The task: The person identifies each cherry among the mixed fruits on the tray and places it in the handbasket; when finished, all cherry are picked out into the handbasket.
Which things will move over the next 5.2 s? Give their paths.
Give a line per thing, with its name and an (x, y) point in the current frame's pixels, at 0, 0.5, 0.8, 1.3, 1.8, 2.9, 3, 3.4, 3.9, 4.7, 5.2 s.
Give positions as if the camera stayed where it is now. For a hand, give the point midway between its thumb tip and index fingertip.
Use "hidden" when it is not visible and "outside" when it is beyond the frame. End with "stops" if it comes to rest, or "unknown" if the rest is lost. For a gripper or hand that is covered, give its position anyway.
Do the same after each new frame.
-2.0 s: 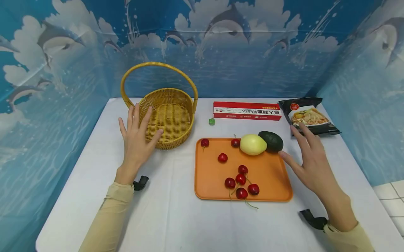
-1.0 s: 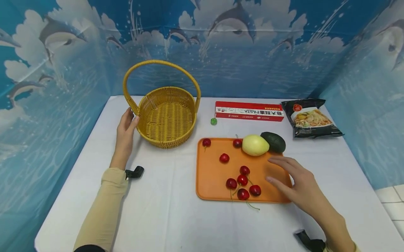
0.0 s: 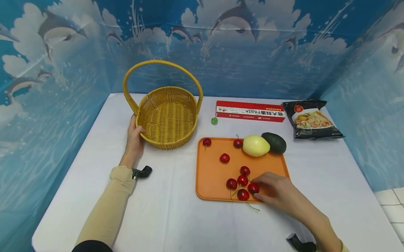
yellow wicker basket: (167, 118) (169, 121) (171, 125) stops
red cherry: (253, 188) (253, 174) (232, 159) (191, 143) (183, 147) (177, 148) stops
red cherry: (207, 142) (207, 142) (207, 142) (207, 142) (207, 142) (207, 142) (207, 142) (205, 146) (207, 157) (201, 142) (158, 141)
left hand: (150, 119) (151, 124) (153, 127) stops
right hand: (258, 190) (257, 177) (237, 162) (197, 147) (195, 143) (211, 149) (211, 150) (212, 155) (213, 158) (203, 141) (211, 143)

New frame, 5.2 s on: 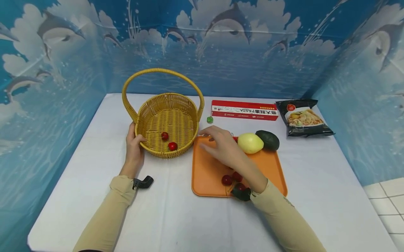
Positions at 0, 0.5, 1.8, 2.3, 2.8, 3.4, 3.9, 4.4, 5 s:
red cherry: hidden (220, 155) (213, 153) (194, 137) (165, 148) stops
right hand: (206, 141) (219, 154) (216, 155) (197, 140) (186, 140) (212, 150) (227, 159) (232, 167) (232, 166)

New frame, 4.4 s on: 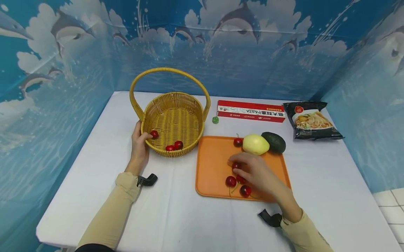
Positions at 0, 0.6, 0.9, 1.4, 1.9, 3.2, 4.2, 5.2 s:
red cherry: (236, 166) (235, 164) (227, 156) (200, 139) (155, 120) stops
red cherry: (230, 181) (230, 181) (230, 181) (230, 181) (230, 181) (230, 181) (223, 158) (171, 140)
right hand: (237, 168) (236, 167) (229, 158) (202, 140) (207, 138) (233, 180) (226, 159) (202, 137)

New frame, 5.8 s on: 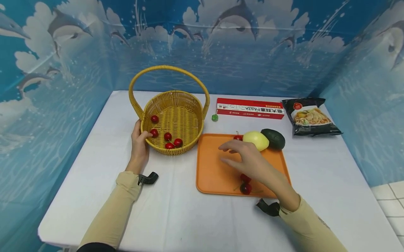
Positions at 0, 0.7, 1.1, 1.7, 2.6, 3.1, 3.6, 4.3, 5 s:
red cherry: (246, 178) (246, 178) (245, 177) (245, 171) (244, 166) (211, 138) (172, 126) stops
right hand: (226, 156) (245, 168) (249, 173) (250, 172) (247, 168) (215, 141) (204, 135) (246, 166) (246, 184)

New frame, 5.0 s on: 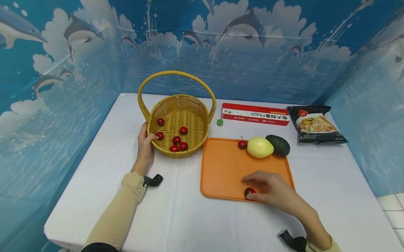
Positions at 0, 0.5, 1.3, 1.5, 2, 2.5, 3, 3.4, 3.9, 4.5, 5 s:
red cherry: (250, 193) (248, 187) (216, 148) (208, 143) (191, 143) stops
red cherry: (242, 144) (242, 144) (242, 144) (242, 144) (242, 144) hidden hidden hidden (246, 143) (227, 147) (221, 153)
right hand: (250, 188) (249, 189) (219, 150) (211, 145) (199, 139) (223, 143) (233, 142) (233, 145) (231, 146) (227, 149) (224, 155)

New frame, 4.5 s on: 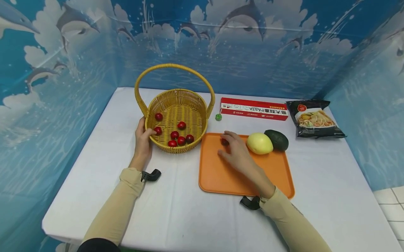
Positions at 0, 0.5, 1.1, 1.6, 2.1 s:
red cherry: (225, 142) (220, 148) (210, 134) (192, 128) (191, 115)
right hand: (226, 144) (223, 150) (213, 136) (198, 128) (222, 134)

